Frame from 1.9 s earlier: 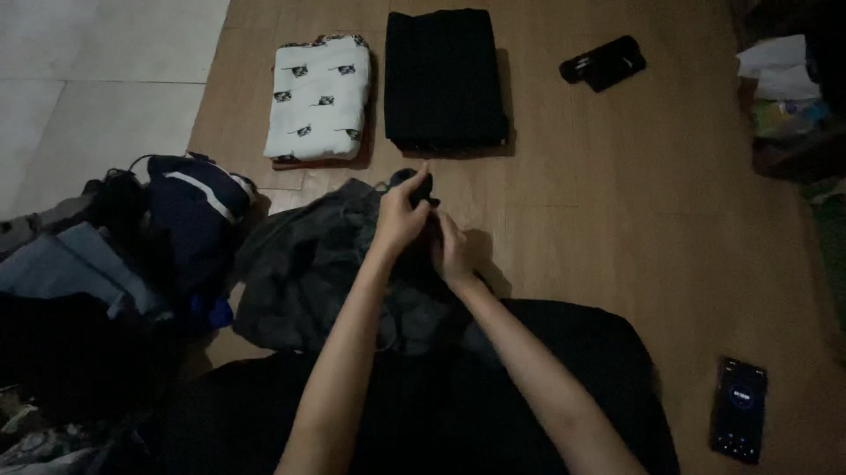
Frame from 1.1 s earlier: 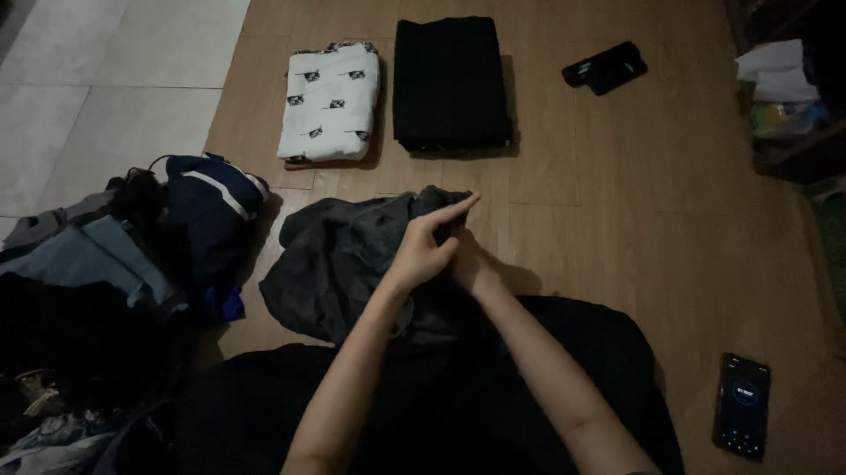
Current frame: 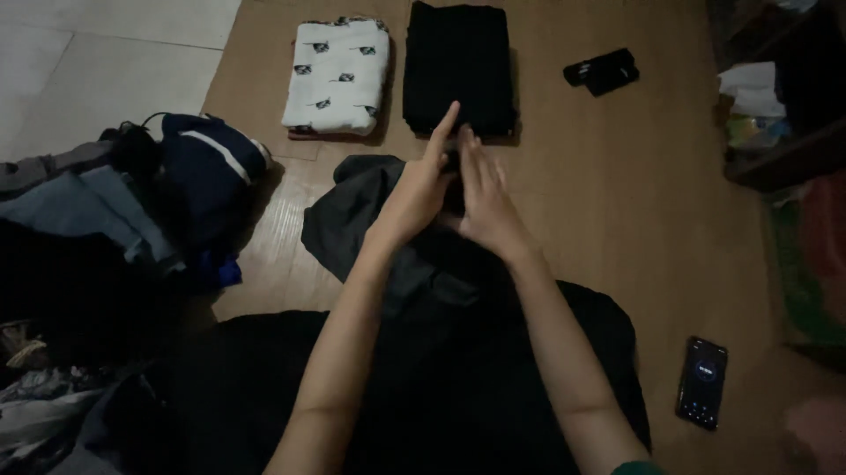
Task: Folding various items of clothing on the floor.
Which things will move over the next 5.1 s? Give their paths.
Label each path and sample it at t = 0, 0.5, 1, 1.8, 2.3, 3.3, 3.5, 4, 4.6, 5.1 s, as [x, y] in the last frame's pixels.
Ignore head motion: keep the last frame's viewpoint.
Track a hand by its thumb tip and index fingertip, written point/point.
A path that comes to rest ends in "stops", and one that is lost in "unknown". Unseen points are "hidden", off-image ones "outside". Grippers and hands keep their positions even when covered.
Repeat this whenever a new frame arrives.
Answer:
dark gray shorts: [399, 237] [424, 241] [438, 231] [466, 174] [481, 169] [405, 213] [409, 200] [422, 207] [423, 216] [417, 227]
left hand: [449, 175]/[452, 105] [454, 195]/[447, 158] [402, 220]/[389, 198] [444, 231]/[445, 208] [422, 216]/[438, 204] [389, 139]/[377, 120] [365, 121]/[350, 100] [424, 187]/[400, 120] [410, 164]/[407, 126] [410, 188]/[382, 166]
right hand: [443, 206]/[467, 129] [477, 182]/[469, 169] [560, 141]/[561, 133] [498, 88]/[505, 77] [536, 81]/[539, 73] [393, 236]/[434, 189] [448, 213]/[455, 193] [429, 219]/[454, 178] [430, 241]/[423, 225] [444, 219]/[449, 192]

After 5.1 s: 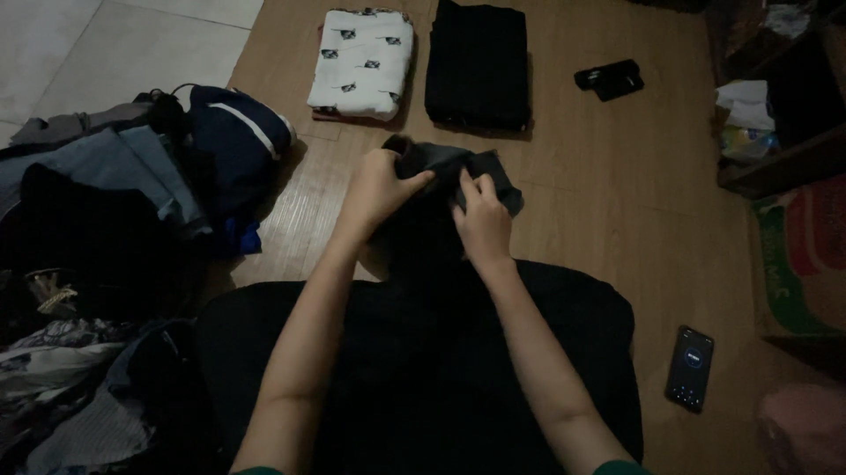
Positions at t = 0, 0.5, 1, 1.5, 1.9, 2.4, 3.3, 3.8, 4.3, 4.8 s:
dark gray shorts: [431, 211] [433, 204] [444, 208] [448, 212] [439, 218] [445, 231] [502, 200] [505, 161] [475, 144] [468, 151]
left hand: [428, 171]/[402, 149] [429, 183]/[422, 150] [442, 216]/[441, 175] [472, 239]/[479, 219] [438, 177]/[430, 173] [420, 152]/[440, 160] [422, 241]/[415, 216] [376, 137]/[370, 110] [336, 62]/[329, 37] [325, 73]/[318, 59]
right hand: [456, 206]/[462, 180] [462, 205]/[467, 190] [445, 208]/[447, 206] [456, 206]/[462, 197] [467, 230]/[458, 233] [437, 206]/[427, 130] [576, 120]/[577, 120] [634, 94]/[641, 104] [649, 72]/[653, 76] [640, 75]/[644, 79]

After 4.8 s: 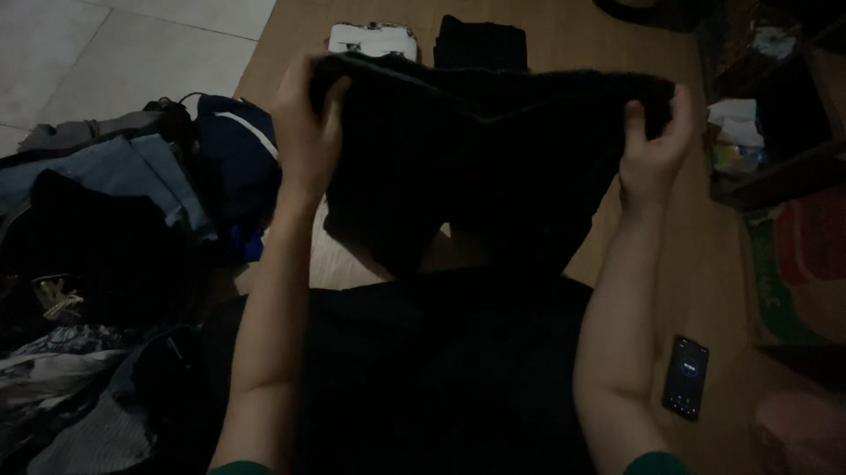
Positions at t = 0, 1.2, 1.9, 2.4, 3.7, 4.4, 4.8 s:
dark gray shorts: [473, 161] [468, 181] [481, 177] [448, 178] [367, 114] [405, 220] [412, 221]
left hand: [338, 84]/[333, 70] [444, 188]/[445, 126] [452, 150]/[444, 107] [436, 146]/[436, 123] [353, 127]/[370, 87] [440, 274]/[441, 244] [403, 267]/[396, 240]
right hand: [636, 94]/[639, 97] [504, 128]/[515, 115] [538, 117]/[548, 98] [523, 143]/[516, 96] [457, 106]/[436, 79] [486, 245]/[490, 217] [442, 267]/[456, 232]

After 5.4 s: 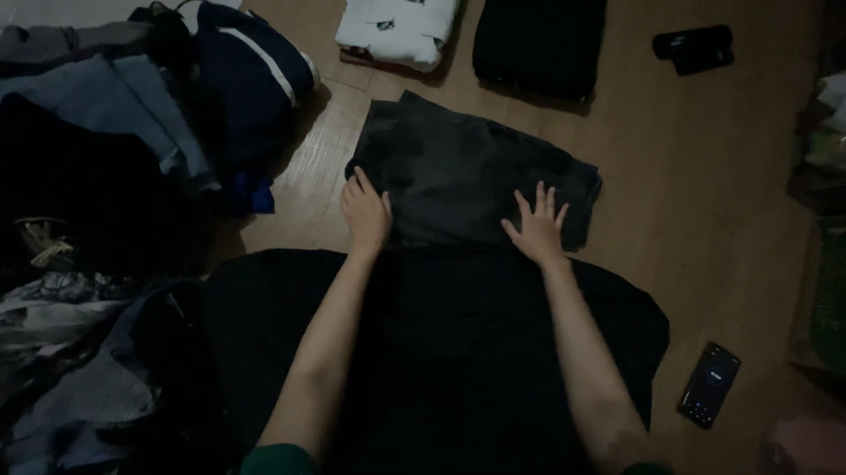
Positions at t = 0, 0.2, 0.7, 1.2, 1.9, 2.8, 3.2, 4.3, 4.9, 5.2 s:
dark gray shorts: [468, 178] [472, 179] [483, 181] [483, 184] [476, 182] [475, 182] [482, 187] [478, 213] [497, 200] [493, 200]
left hand: [392, 194]/[361, 168] [391, 196]/[368, 173] [398, 209]/[381, 176] [414, 203]/[383, 176] [401, 215]/[386, 220] [390, 214]/[390, 209] [403, 213]/[397, 201] [430, 135]/[430, 113] [480, 159]/[479, 130] [519, 192]/[523, 159]
right hand: [496, 231]/[513, 191] [473, 202]/[489, 171] [401, 137]/[396, 114] [392, 141]/[399, 125] [418, 87]/[428, 95] [440, 113]/[447, 108] [452, 111]/[454, 101] [548, 182]/[560, 183] [552, 195]/[579, 176] [569, 205]/[597, 193]

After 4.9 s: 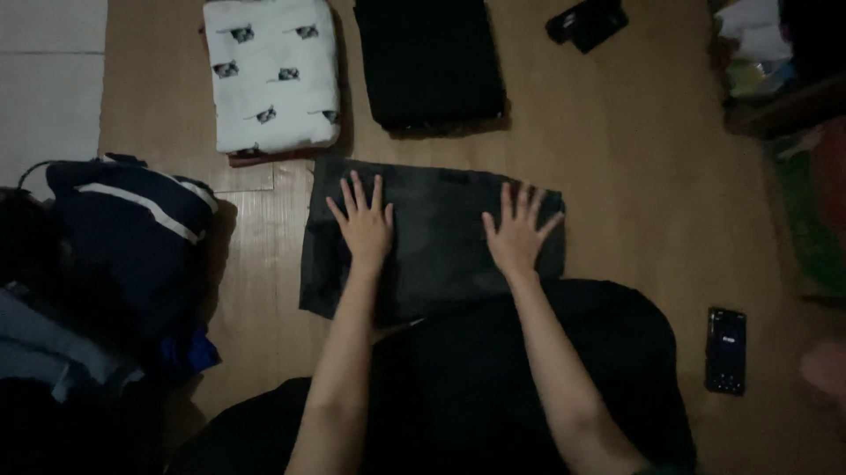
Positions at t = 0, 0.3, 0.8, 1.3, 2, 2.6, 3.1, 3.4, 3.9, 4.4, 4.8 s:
dark gray shorts: [431, 240] [428, 240] [409, 226] [433, 225] [379, 226] [364, 249] [340, 244] [346, 242] [356, 237] stops
left hand: [397, 203]/[383, 174] [450, 222]/[440, 189] [446, 227]/[428, 196] [418, 214]/[423, 195] [331, 231]/[308, 210] [349, 252]/[308, 230] [340, 225]/[320, 192] [365, 270]/[312, 261] [352, 259]/[302, 237] [343, 258]/[293, 243] [369, 255]/[341, 228]
right hand: [485, 215]/[505, 184] [506, 217]/[530, 193] [500, 248]/[542, 241] [505, 206]/[537, 177] [398, 254]/[403, 227] [386, 227]/[395, 190] [380, 294]/[399, 273] [379, 194]/[407, 163] [389, 228]/[405, 203] [393, 221]/[414, 205] [370, 250]/[365, 215]

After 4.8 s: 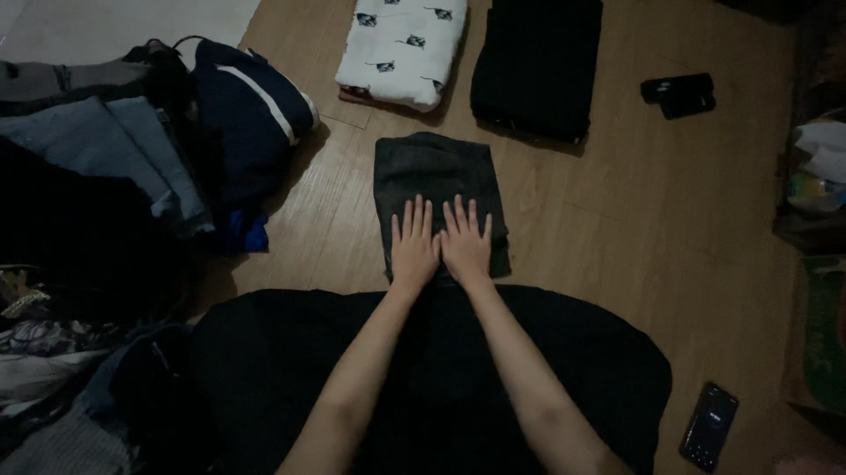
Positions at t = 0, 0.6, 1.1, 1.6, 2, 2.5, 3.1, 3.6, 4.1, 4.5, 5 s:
dark gray shorts: [439, 206] [456, 212] [462, 228] [576, 174] [616, 13] [579, 49] [581, 46] [570, 61] stops
left hand: [439, 232]/[426, 200] [427, 226]/[405, 197] [429, 236]/[409, 204] [525, 162]/[509, 116] [557, 56]/outside [522, 87]/[516, 40] [550, 95]/[550, 62] [535, 125]/[534, 90] [470, 196]/[463, 158] [387, 256]/[367, 221] [237, 293]/[174, 267]
right hand: [442, 228]/[449, 198] [483, 223]/[516, 213] [488, 235]/[498, 234] [620, 163]/[604, 161] [642, 63]/[633, 54] [593, 104]/[619, 89] [554, 99]/[567, 77] [539, 127]/[563, 104] [483, 196]/[508, 168] [411, 257]/[429, 222] [259, 306]/[251, 255]

